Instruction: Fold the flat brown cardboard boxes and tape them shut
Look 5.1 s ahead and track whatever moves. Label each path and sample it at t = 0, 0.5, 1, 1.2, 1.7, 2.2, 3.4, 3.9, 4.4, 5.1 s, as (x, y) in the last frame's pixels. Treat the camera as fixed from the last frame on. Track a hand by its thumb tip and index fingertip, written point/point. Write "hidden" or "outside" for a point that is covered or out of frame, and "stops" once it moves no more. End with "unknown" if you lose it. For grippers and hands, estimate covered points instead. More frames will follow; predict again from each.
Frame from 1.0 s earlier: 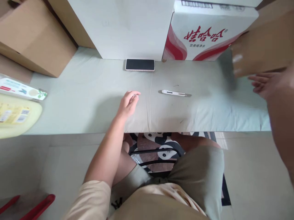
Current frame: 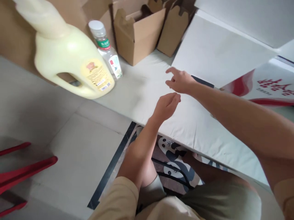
brown cardboard box: (138, 32) (145, 37) (189, 92) (213, 121) (200, 121) (197, 123) (187, 105) (208, 99) (202, 113) (201, 121)
left hand: (179, 95)/(178, 104) (166, 88)/(163, 100) (155, 85)/(158, 79) (194, 96)/(196, 93) (208, 93)/(198, 93) (203, 96)/(201, 93) (177, 83)/(178, 85) (199, 98)/(188, 108) (193, 107)/(189, 112) unknown
right hand: (168, 82)/(166, 74) (141, 38)/(148, 37) unknown

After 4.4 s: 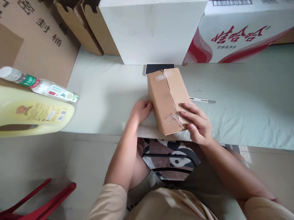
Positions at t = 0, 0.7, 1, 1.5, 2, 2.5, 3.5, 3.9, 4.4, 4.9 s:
brown cardboard box: (169, 101) (165, 111) (167, 112) (173, 114) (179, 115) (178, 114) (176, 114) (176, 114) (177, 114) (178, 112)
white utility knife: (201, 100) (201, 100) (192, 98) (217, 85) (204, 108) (205, 110) (185, 112) (194, 118) (208, 128) (205, 131)
right hand: (187, 125)/(180, 112) (192, 121)/(177, 114) (193, 104)/(191, 96) (208, 93)/(207, 88) (188, 112)/(205, 112) (198, 111)/(192, 106) (185, 114)/(177, 110) (193, 118)/(183, 117) (206, 129)/(199, 131) (205, 131)/(197, 134)

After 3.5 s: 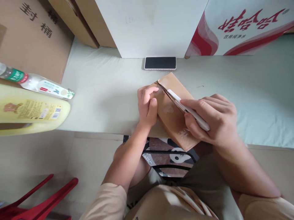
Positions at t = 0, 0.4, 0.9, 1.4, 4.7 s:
brown cardboard box: (177, 112) (177, 112) (179, 112) (179, 110) (174, 95)
white utility knife: (187, 109) (198, 117) (212, 128) (211, 132) (214, 92)
right hand: (188, 112)/(179, 107) (196, 117)/(185, 115) (211, 129)/(203, 131) (209, 131)/(201, 134) (205, 122)/(205, 98)

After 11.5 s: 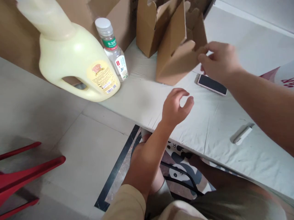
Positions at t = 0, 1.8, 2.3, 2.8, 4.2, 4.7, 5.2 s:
brown cardboard box: (180, 46) (241, 107) (236, 105) (249, 108) (247, 116) (244, 114) (238, 93)
left hand: (192, 97)/(190, 98) (225, 95)/(210, 83) (217, 98)/(208, 82) (234, 104)/(223, 87) (241, 113)/(238, 92) (224, 102)/(219, 95) (195, 90)/(194, 92)

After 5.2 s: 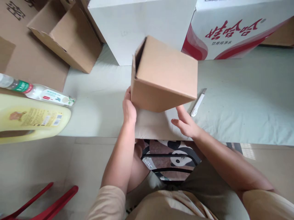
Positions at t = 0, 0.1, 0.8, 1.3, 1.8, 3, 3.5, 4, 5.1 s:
brown cardboard box: (163, 75) (150, 79) (163, 89) (164, 93) (159, 102) stops
white utility knife: (198, 103) (198, 103) (198, 103) (198, 103) (198, 103) hidden (179, 130) (193, 143) (214, 162)
left hand: (125, 90)/(134, 90) (123, 91)/(136, 88) (144, 91)/(153, 95) (144, 96)/(146, 92) (147, 104)/(156, 103) (152, 110)/(159, 106) (151, 112)/(159, 105) stops
right hand: (171, 120)/(166, 97) (169, 121)/(173, 93) (177, 119)/(172, 97) (175, 115)/(168, 100) (192, 104)/(189, 100) unknown

